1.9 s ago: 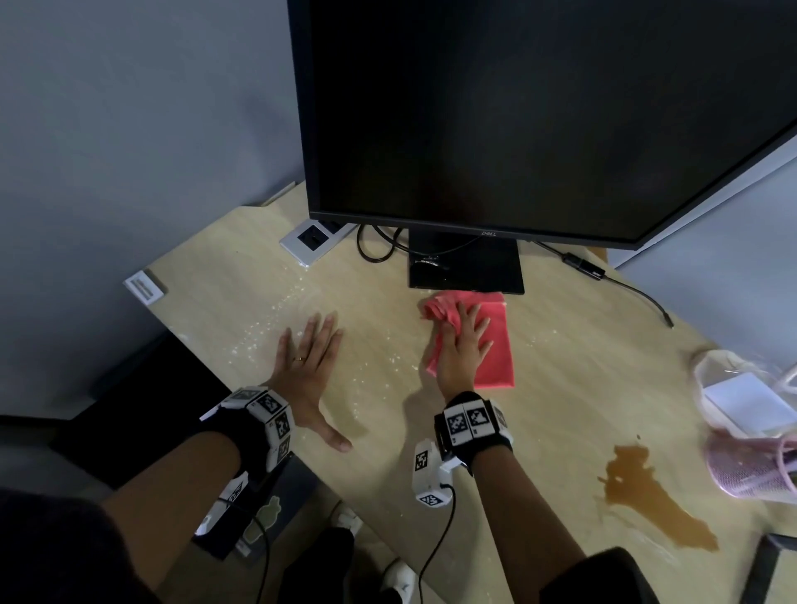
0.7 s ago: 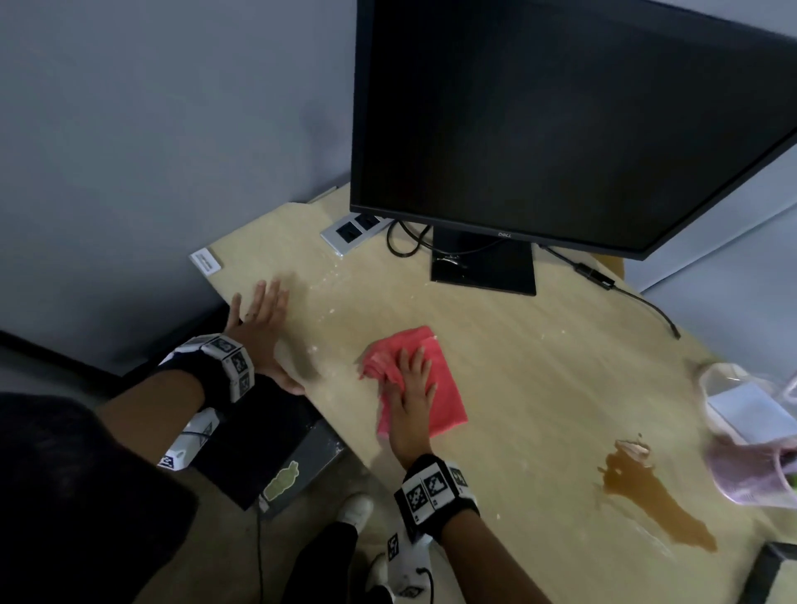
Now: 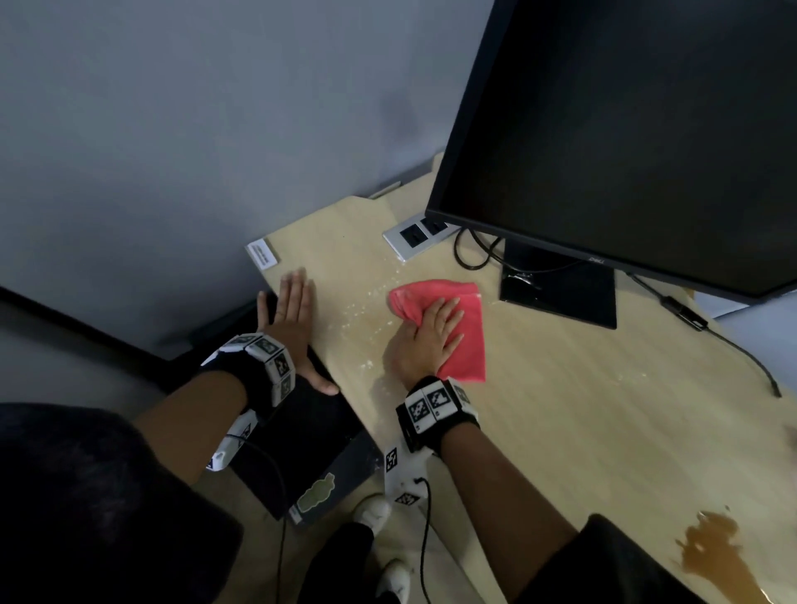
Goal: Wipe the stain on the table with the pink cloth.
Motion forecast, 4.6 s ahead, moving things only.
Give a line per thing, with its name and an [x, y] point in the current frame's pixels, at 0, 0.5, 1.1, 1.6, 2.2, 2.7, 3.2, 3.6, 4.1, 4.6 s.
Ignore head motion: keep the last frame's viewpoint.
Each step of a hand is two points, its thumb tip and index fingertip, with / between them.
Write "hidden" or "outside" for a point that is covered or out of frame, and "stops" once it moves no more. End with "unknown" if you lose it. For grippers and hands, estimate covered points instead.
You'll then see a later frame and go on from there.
pink cloth: [442, 328] [409, 285] [370, 336] [398, 412] [449, 502] [577, 579] [659, 600] [644, 560] outside outside
left hand: [338, 394]/[308, 280] [338, 396]/[305, 280] [319, 399]/[305, 282] [301, 410]/[320, 301] [353, 466]/[382, 378] [437, 538]/[489, 429] outside/[549, 468] outside/[549, 467] outside/[553, 466] [622, 530]/[615, 461]
right hand: [416, 313]/[444, 299] [382, 288]/[395, 257] [357, 358]/[331, 330] [386, 430]/[366, 417] [440, 528]/[416, 507] [603, 576]/[587, 562] outside/[667, 585] [639, 600]/[639, 544] outside outside

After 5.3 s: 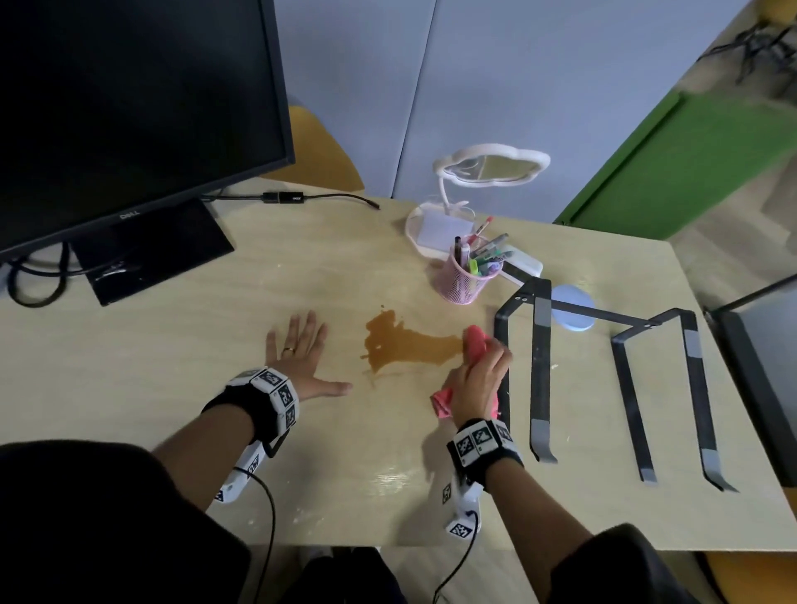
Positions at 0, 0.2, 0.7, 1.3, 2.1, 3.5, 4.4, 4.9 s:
pink cloth: [468, 376] [469, 368] [456, 354] [397, 338] [392, 370] [392, 447] [373, 487] [343, 485]
left hand: [352, 390]/[324, 324] [356, 405]/[323, 322] [352, 423]/[325, 319] [349, 424]/[325, 319] [346, 429]/[324, 320] [325, 449]/[321, 335] [234, 568]/[200, 422] [232, 576]/[199, 421]
right hand: [471, 374]/[484, 345] [477, 351]/[486, 323] [456, 330]/[469, 305] [393, 310]/[394, 292] [378, 369]/[357, 341] [363, 451]/[359, 414] [345, 481]/[360, 438] [313, 484]/[331, 439]

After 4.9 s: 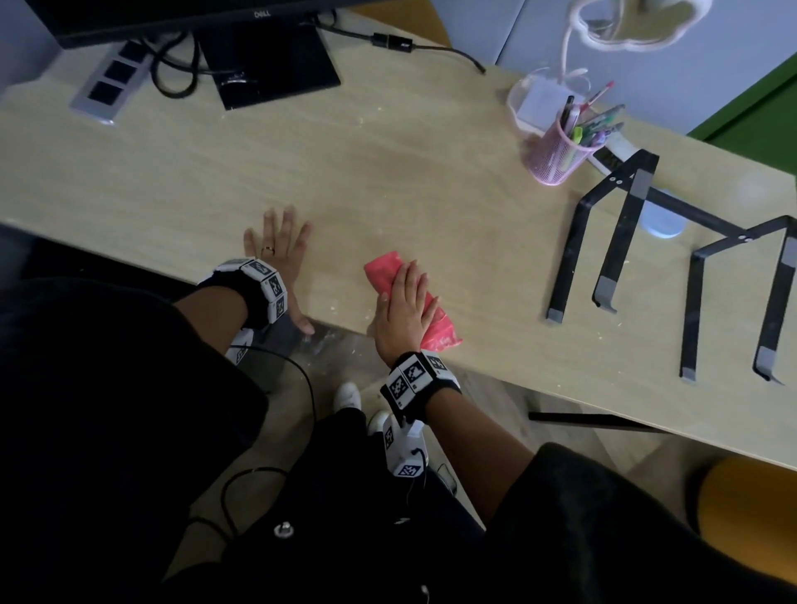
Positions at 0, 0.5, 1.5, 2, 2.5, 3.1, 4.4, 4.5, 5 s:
pink cloth: [411, 301] [368, 294] [430, 232] [436, 210] [422, 135] [343, 142] [422, 173] [418, 160] [316, 143]
left hand: [319, 332]/[304, 214] [311, 334]/[303, 221] [307, 303]/[303, 201] [325, 264]/[323, 169] [327, 260]/[324, 162] [327, 257]/[324, 159] [262, 249]/[220, 151] [252, 252]/[204, 154] [251, 257]/[203, 160]
right hand: [387, 292]/[407, 263] [340, 291]/[351, 257] [430, 212]/[420, 194] [418, 198]/[439, 171] [409, 124]/[418, 95] [329, 142]/[304, 122] [421, 157]/[424, 140] [415, 144]/[423, 125] [297, 147]/[287, 113]

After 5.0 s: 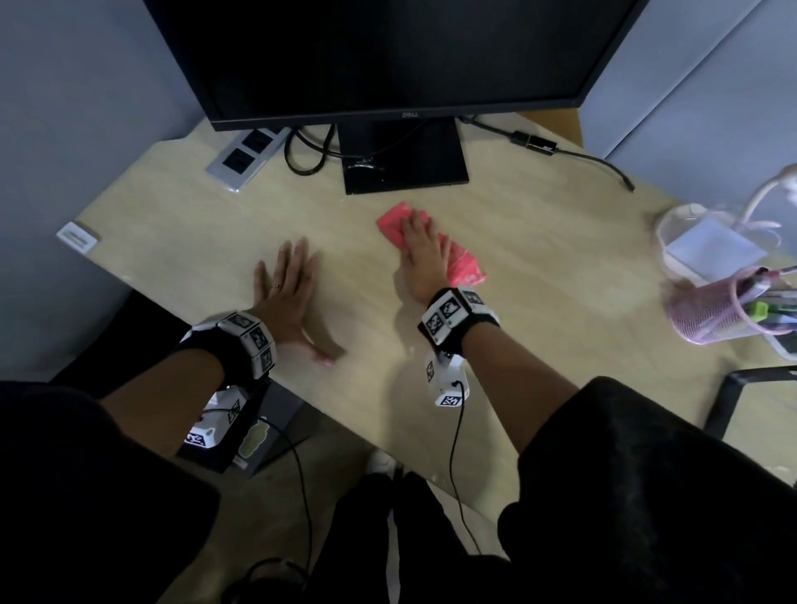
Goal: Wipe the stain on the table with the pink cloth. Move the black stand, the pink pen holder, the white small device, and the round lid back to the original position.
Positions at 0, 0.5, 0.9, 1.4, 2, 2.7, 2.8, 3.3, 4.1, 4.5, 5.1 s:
pink cloth: [431, 247] [373, 287] [359, 329] [393, 380] [479, 460] [589, 464] [586, 460] [604, 505] [625, 513] stops
black metal stand: [751, 392] [751, 392] [751, 392] [751, 392] [751, 392] [751, 392] [751, 392] [751, 392] [743, 413] [757, 411] [669, 329]
left hand: [336, 368]/[313, 250] [336, 371]/[316, 251] [302, 390]/[314, 263] [347, 436]/[361, 312] [428, 516]/[450, 387] [623, 561]/[652, 486] [634, 546]/[653, 501] [691, 535]/[658, 490] outside outside [653, 350]/[645, 287]
right hand: [410, 248]/[408, 211] [354, 304]/[333, 259] [350, 352]/[303, 315] [387, 414]/[345, 397] [485, 517]/[449, 495] [636, 524]/[636, 510] [644, 519]/[640, 508] [758, 583]/[719, 579] outside outside outside

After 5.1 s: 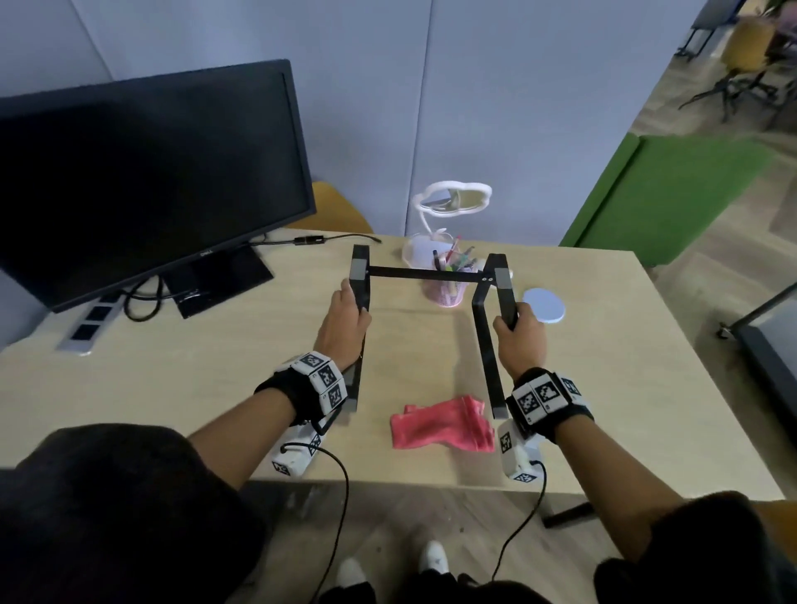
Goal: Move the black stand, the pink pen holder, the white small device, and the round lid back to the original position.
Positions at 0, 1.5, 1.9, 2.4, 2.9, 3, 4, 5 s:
black metal stand: [430, 305] [275, 316] [286, 294] stops
cloud-shaped mirror with tray base: [435, 225] [435, 225] [435, 225] [435, 228] [438, 229] [437, 225] [305, 241] [307, 240]
left hand: [363, 307]/[347, 280] [253, 304]/[242, 281] [395, 261]/[387, 240] [416, 241]/[422, 233] [422, 228]/[427, 226] [417, 226]/[423, 225] [287, 240]/[286, 241] [462, 284]/[437, 246]
right hand: [499, 320]/[506, 319] [362, 312]/[366, 321] [440, 355]/[466, 330] [438, 365]/[460, 342] stops

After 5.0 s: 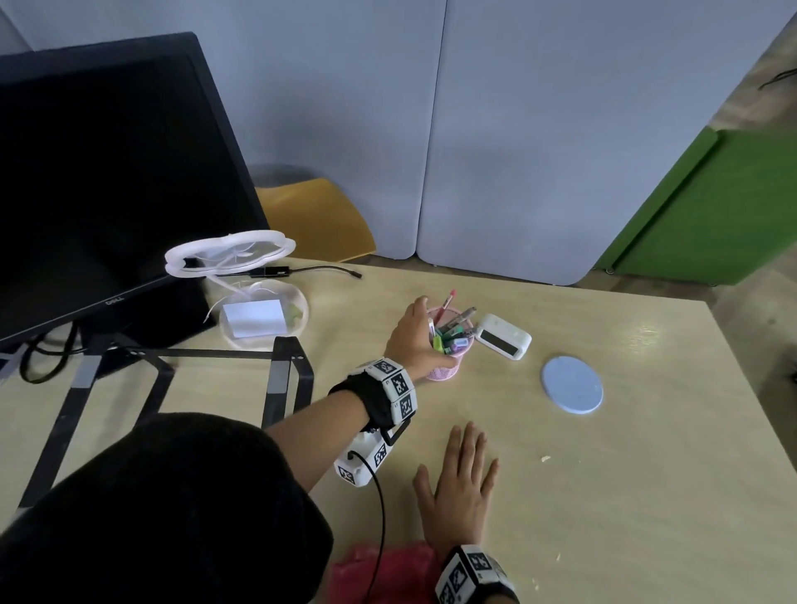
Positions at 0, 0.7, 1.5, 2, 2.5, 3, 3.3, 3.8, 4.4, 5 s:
pink pen holder with pens: [446, 349] [360, 322] stops
small white device with display: [503, 336] [503, 336] [503, 336] [498, 337] [415, 345] [396, 364] stops
round light blue lid: [573, 384] [573, 384] [573, 384] [573, 384] [573, 384] [573, 384] [573, 384] [569, 382] [462, 413] [421, 438]
left hand: [457, 363]/[427, 302] [369, 328]/[336, 281] [428, 476]/[408, 396] [441, 522]/[419, 438] [444, 526]/[410, 448] [442, 525]/[417, 434] [440, 529]/[415, 441] [415, 506]/[379, 446] [403, 503]/[370, 446] [385, 519]/[367, 452]
right hand: [422, 468]/[455, 434] [420, 470]/[454, 434] [494, 385]/[505, 359] [517, 350]/[511, 327] [438, 357]/[424, 333] [409, 374]/[414, 338] [494, 373]/[511, 336] [542, 390]/[572, 362] [437, 431]/[461, 387] [403, 462]/[426, 414]

